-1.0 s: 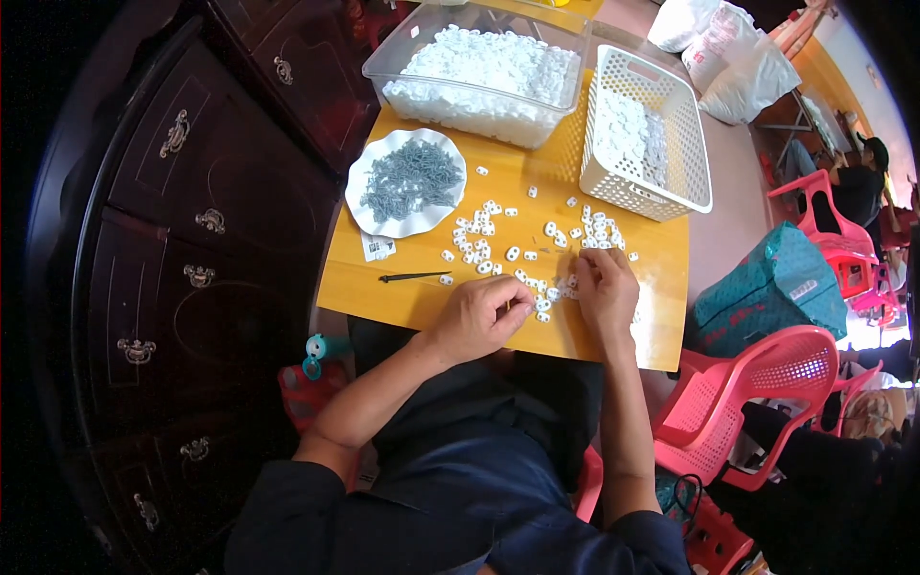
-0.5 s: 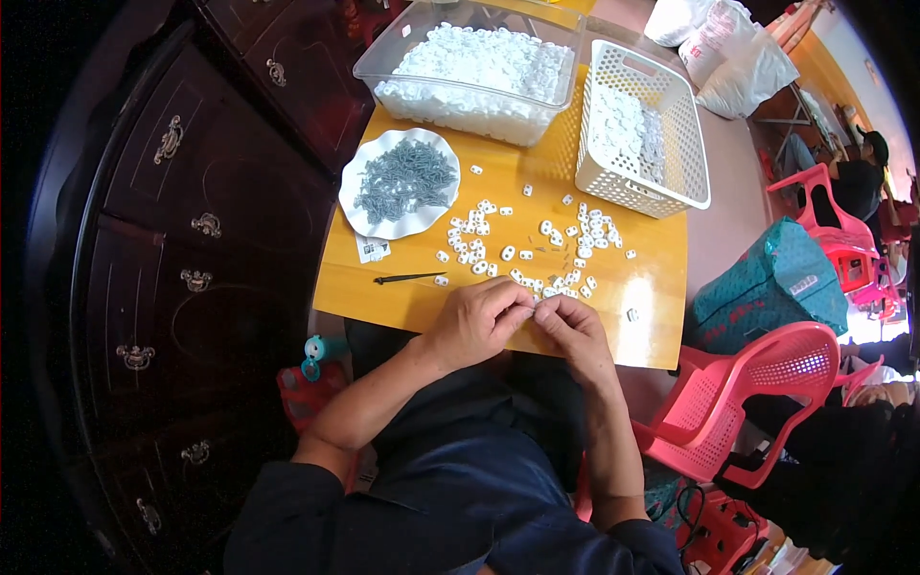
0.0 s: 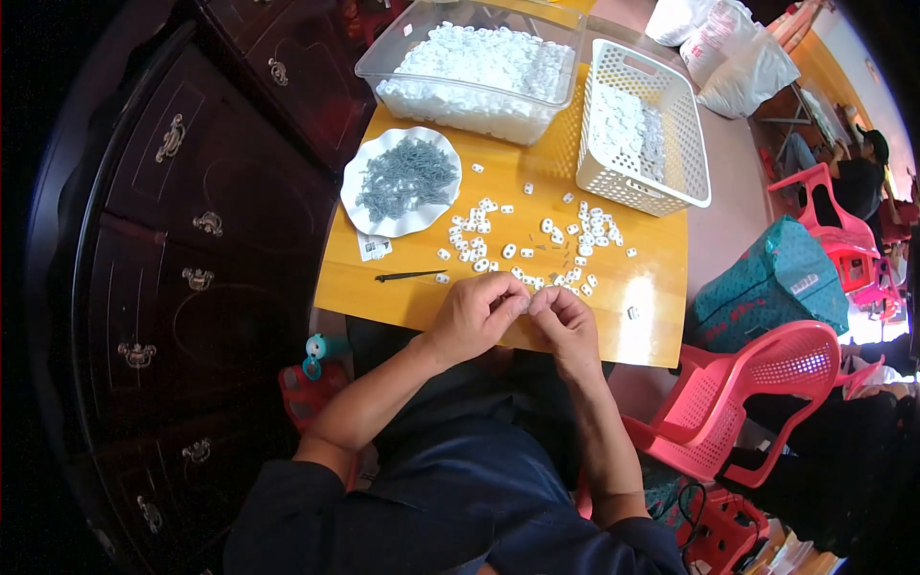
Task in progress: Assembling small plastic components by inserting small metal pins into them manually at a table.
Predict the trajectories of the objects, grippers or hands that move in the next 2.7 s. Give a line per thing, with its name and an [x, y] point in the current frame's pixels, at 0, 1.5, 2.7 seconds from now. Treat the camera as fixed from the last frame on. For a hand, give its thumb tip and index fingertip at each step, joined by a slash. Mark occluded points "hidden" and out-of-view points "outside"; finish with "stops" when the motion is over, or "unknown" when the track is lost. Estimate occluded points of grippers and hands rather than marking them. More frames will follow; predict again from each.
left hand: [524, 300]/[520, 299] [487, 264]/[483, 266] [510, 296]/[511, 295]
right hand: [532, 304]/[531, 309] [530, 252]/[536, 248] [532, 300]/[532, 293]

